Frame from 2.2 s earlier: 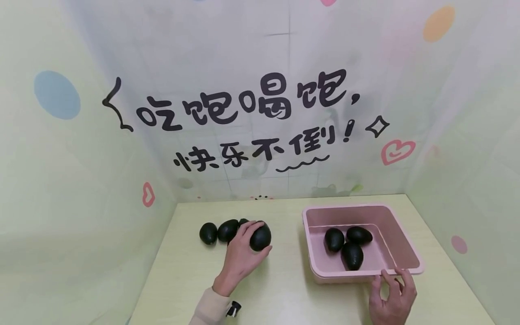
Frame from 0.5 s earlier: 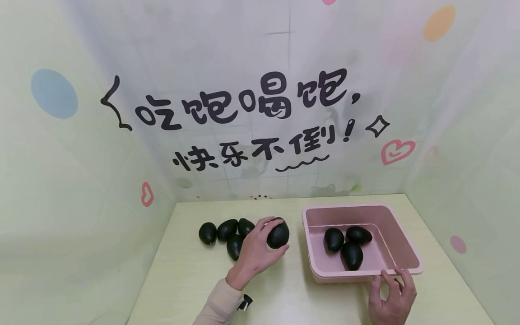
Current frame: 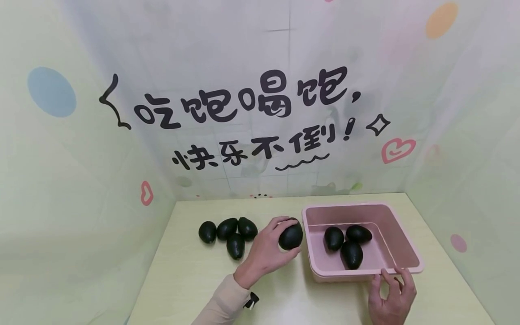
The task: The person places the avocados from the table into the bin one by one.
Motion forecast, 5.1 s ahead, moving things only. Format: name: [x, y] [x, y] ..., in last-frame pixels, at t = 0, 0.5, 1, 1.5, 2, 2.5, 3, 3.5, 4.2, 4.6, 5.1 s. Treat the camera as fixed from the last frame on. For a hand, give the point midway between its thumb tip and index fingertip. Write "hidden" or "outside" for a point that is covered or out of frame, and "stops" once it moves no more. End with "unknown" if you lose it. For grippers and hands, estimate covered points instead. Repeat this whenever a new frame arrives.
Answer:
dark green avocado: [290, 235] [302, 239] [314, 243] [320, 244] [329, 244] [332, 245] [340, 260] stops
left hand: [291, 234] [301, 239] [313, 244] [320, 245] [326, 245] [328, 246] [325, 241] [318, 236] [308, 232] [295, 232] [276, 237]

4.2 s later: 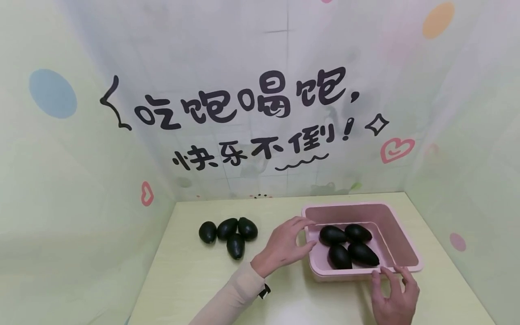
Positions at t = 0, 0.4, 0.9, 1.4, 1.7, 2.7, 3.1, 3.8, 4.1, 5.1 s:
left hand: [307, 232] [294, 232] [275, 237] [260, 234] [255, 235] [240, 240] [235, 241] stops

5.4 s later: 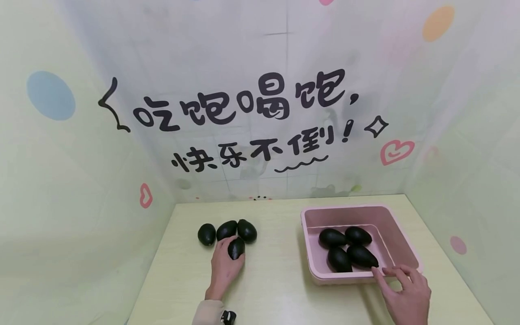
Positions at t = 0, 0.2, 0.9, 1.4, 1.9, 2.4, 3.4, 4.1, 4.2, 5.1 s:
dark green avocado: [236, 248] [235, 249] [243, 247] [250, 249] [255, 247] [260, 245] [276, 242] [286, 241] [287, 241] [299, 244]
left hand: [233, 245] [233, 245] [241, 244] [248, 245] [254, 243] [259, 242] [275, 239] [285, 239] [286, 240] [298, 242]

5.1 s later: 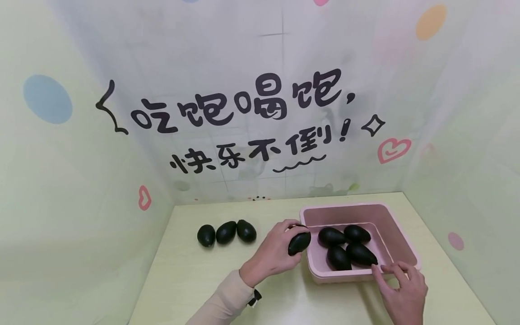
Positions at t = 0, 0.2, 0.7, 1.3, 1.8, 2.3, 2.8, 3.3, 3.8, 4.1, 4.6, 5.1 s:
dark green avocado: [298, 243] [300, 243] [300, 242] [306, 244] [310, 243] [315, 240] [323, 262] stops
left hand: [297, 242] [299, 243] [299, 242] [304, 244] [308, 243] [311, 240] [314, 235] [311, 235] [309, 234] [309, 235] [301, 232] [294, 231]

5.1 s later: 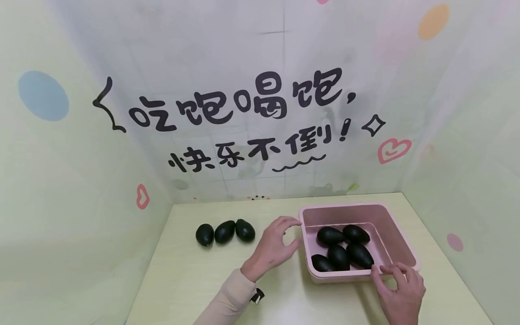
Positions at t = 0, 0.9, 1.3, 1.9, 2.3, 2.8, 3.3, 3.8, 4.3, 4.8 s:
left hand: [293, 231] [282, 231] [273, 231] [263, 230] [256, 228] [250, 225] [246, 226] [241, 228] [245, 230] [247, 229]

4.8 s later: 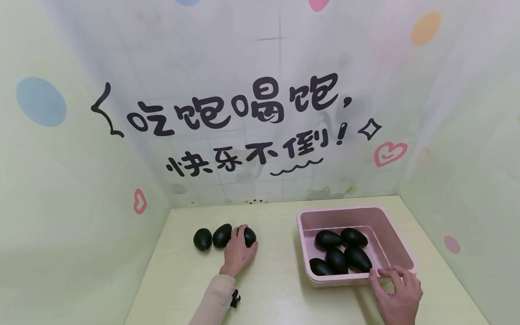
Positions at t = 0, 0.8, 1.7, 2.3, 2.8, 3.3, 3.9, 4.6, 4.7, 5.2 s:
dark green avocado: [247, 237] [248, 238] [252, 237] [256, 234] [263, 232] [268, 231] [278, 233] [297, 236] [298, 236] [307, 241]
left hand: [245, 233] [245, 234] [252, 234] [256, 232] [263, 230] [269, 229] [278, 232] [296, 237] [298, 237] [308, 243]

